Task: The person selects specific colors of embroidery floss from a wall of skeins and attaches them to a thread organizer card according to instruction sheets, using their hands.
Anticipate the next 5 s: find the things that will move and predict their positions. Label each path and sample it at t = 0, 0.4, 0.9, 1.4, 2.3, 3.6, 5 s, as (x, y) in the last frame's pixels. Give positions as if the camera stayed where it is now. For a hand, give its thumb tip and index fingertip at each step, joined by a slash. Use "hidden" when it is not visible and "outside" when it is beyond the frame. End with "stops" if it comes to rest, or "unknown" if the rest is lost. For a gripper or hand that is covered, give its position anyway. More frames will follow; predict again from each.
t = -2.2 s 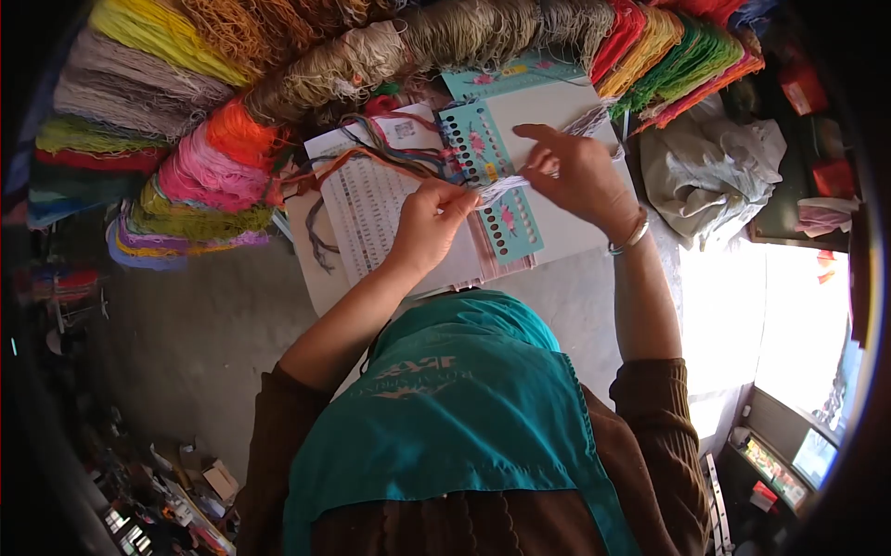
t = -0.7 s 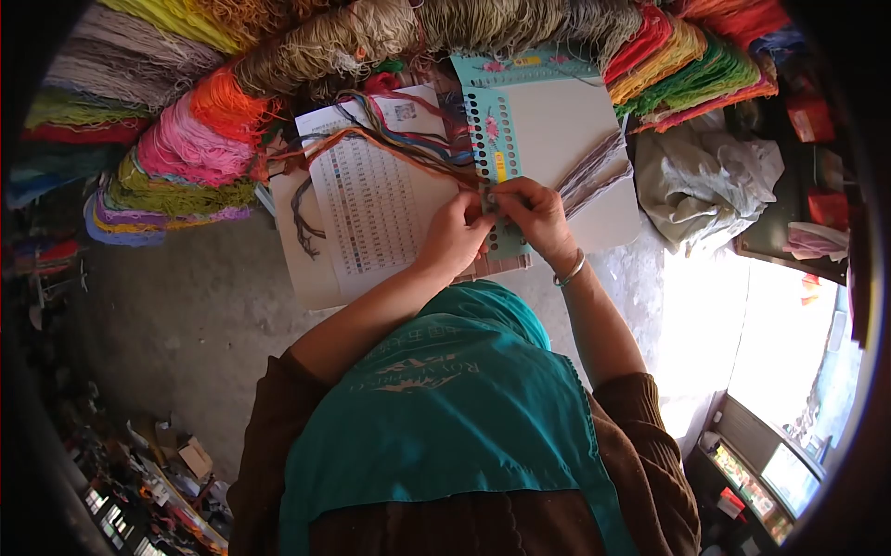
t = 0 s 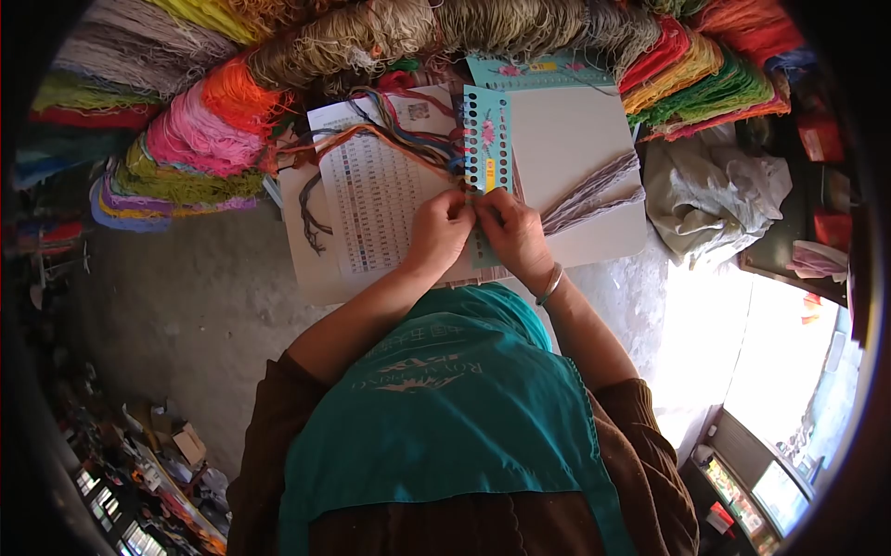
lavender floss bundle: (571, 208) (575, 206) (574, 208) (561, 212) (564, 211) (353, 212) (378, 202)
left hand: (470, 206)/(472, 204) (473, 207)/(482, 203) (466, 206)/(469, 204) (425, 191)/(432, 195) (456, 215)/(470, 192) (365, 229)/(345, 205) (403, 225)/(393, 216)
right hand: (482, 211)/(484, 205) (491, 210)/(493, 202) (470, 220)/(478, 182) (483, 214)/(484, 177) (462, 213)/(469, 181) (463, 217)/(460, 200) (476, 212)/(472, 195)

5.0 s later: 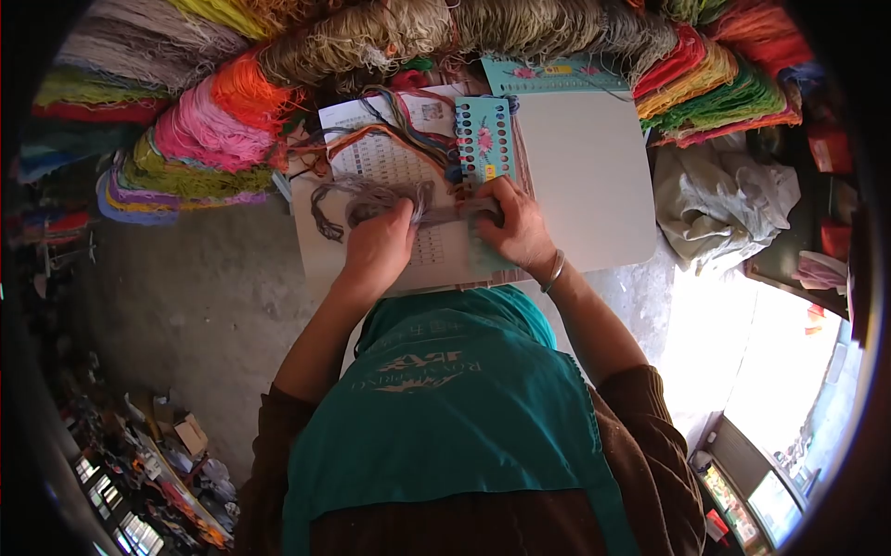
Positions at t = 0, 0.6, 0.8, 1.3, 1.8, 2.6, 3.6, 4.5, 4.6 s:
teal thread organizer card with attached floss: (487, 175) (487, 176) (485, 177) (484, 175) (523, 137) stops
lavender floss bundle: (390, 203) (380, 209) (337, 215) (324, 221) (354, 129) (368, 130) stops
left hand: (415, 226)/(404, 217) (378, 226)/(365, 220) (330, 234)/(314, 233) (315, 238)/(298, 243) (307, 146)/(303, 122) (361, 186)/(351, 144) (361, 224)/(365, 198) (363, 228)/(370, 204) (363, 228)/(371, 203)
right hand: (488, 216)/(485, 199) (485, 222)/(481, 203) (478, 220)/(473, 204) (470, 222)/(463, 206) (496, 176)/(493, 158) (497, 173)/(503, 159) stops

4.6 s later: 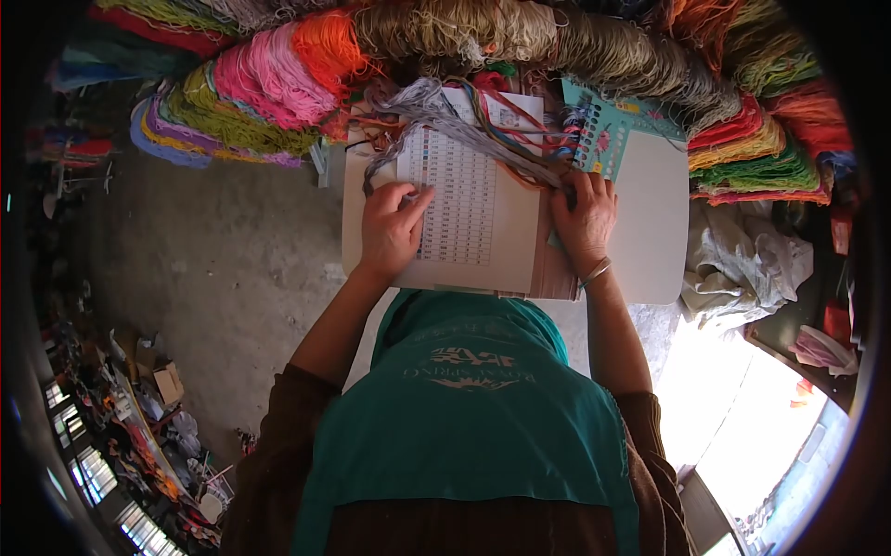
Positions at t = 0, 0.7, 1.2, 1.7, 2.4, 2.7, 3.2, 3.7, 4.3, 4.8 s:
teal thread organizer card with attached floss: (594, 165) (594, 165) (553, 189) (520, 218) (503, 226) (519, 227) (558, 210) (547, 224) stops
white printed instruction sheet: (465, 193) (465, 193) (440, 202) (401, 201) (412, 208) (418, 210) (429, 214) (394, 224) (54, 219) (54, 219)
left hand: (416, 215)/(432, 192) (416, 213)/(430, 193) (384, 217)/(400, 195) (362, 220)/(374, 204) unknown
right hand: (558, 193)/(566, 180) (560, 193)/(566, 185) (515, 217)/(521, 205) (477, 238)/(485, 228) (456, 240)/(467, 236) (478, 235)/(487, 231) (514, 228)/(523, 216) (430, 272)/(440, 246) (272, 212)/(270, 201) outside

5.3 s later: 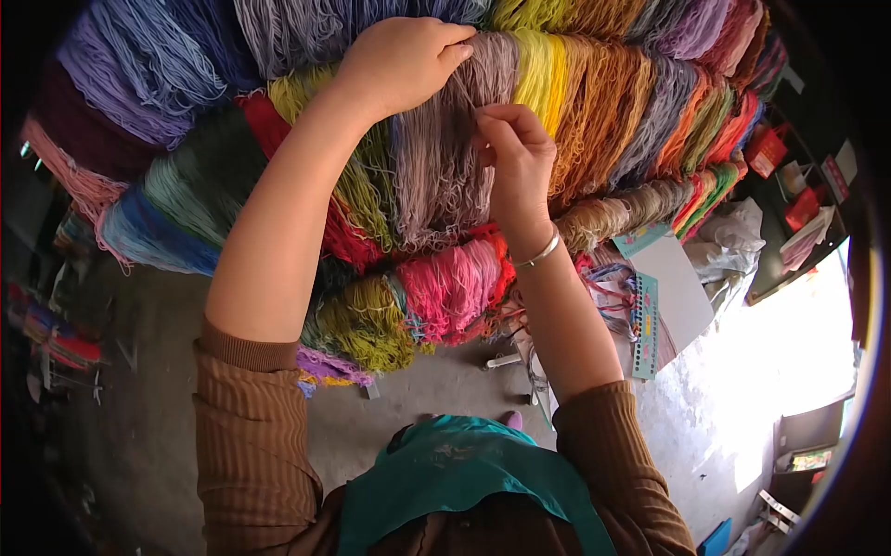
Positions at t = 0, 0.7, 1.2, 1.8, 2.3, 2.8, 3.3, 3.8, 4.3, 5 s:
mauve-brown floss strands: (475, 118) (469, 110) (479, 117) (515, 336) (534, 382) (461, 149) (472, 163) (463, 165) (463, 192) (522, 420)
right hand: (483, 115)/(482, 114) (469, 107)/(470, 108) (489, 111)/(489, 120) (527, 412)/(521, 415) (526, 414)/(522, 417) (459, 118)/(462, 115) (475, 138)/(482, 137) (484, 137)/(480, 139) (466, 184)/(456, 189) (526, 460)/(524, 467)

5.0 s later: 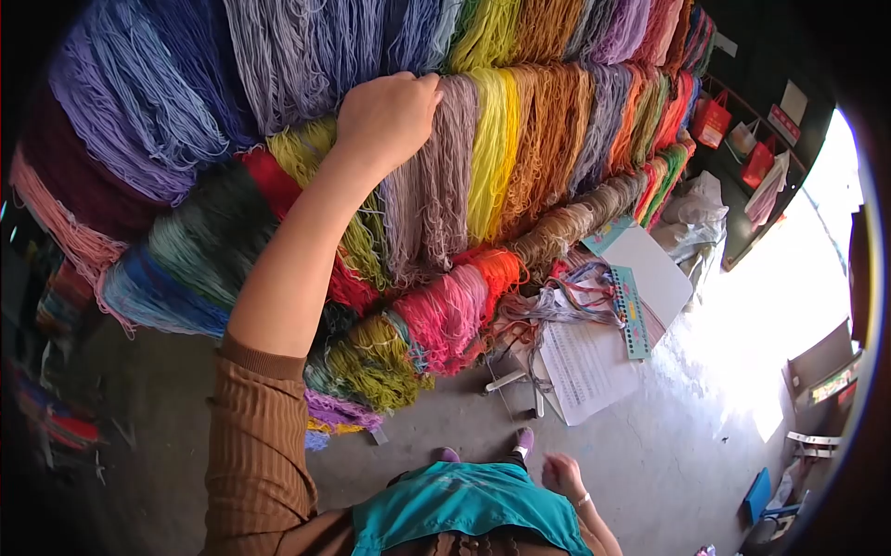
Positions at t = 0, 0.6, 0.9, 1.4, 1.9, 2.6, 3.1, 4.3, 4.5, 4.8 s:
mauve-brown floss strands: (536, 424) (447, 221) (473, 280) (473, 280) (472, 272) (634, 522) (727, 407) (776, 348) stops
left hand: (436, 94)/(429, 81) (435, 94)/(429, 81) (436, 94)/(425, 90) (436, 94)/(425, 90) (438, 92)/(431, 81) (420, 82)/(413, 64) (678, 299)/(689, 286) (693, 370)/(686, 381) (680, 381)/(676, 388) (678, 364)/(681, 354)
right hand: (549, 460)/(549, 467) (421, 149)/(425, 145) (444, 150)/(440, 150) (430, 151)/(430, 151) (472, 225)/(480, 229) (667, 512)/(666, 517) (754, 390)/(751, 390) (837, 277)/(836, 275) (843, 261)/(843, 257) (829, 257)/(828, 253)

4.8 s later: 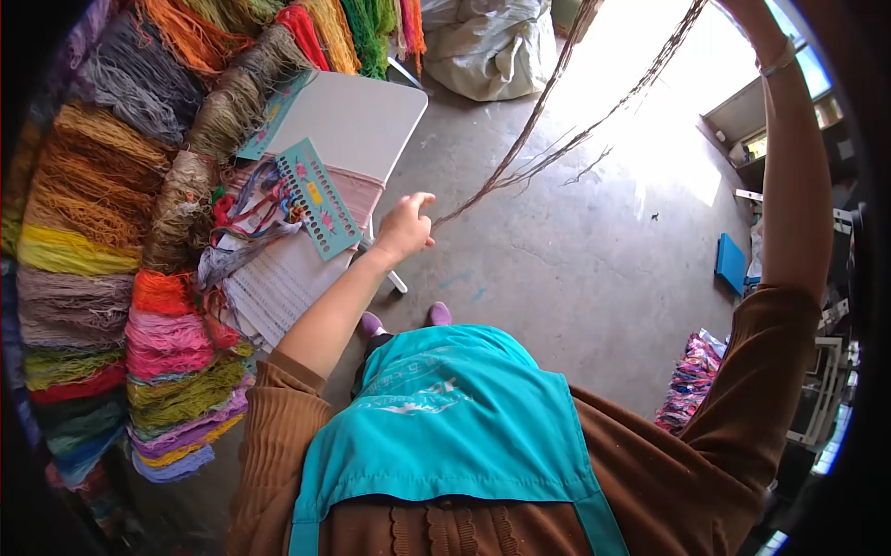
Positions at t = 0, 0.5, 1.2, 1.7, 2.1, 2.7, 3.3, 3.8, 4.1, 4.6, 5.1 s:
mauve-brown floss strands: (571, 139) (482, 138) (335, 231) (307, 244) (308, 224) (310, 220) (294, 239) (304, 220) (313, 232) (238, 283) (266, 277)
left hand: (420, 220)/(430, 199) (455, 96)/(451, 74) (313, 201)/(322, 204) (304, 241)/(315, 244) (303, 234)/(314, 228) (313, 224)/(321, 225) (276, 240)/(287, 247) (298, 229)/(308, 235) (316, 231)/(312, 229) (174, 346)/(174, 346) (273, 282)/(259, 278)
right hand: outside (428, 85)/(430, 81) (324, 227)/(313, 193) (313, 237)/(310, 233) (319, 218)/(320, 214) (320, 221)/(317, 213) (313, 228)/(318, 221) (297, 227)/(315, 212) (302, 233)/(312, 213) (294, 233)/(309, 211) (316, 232)/(311, 224)

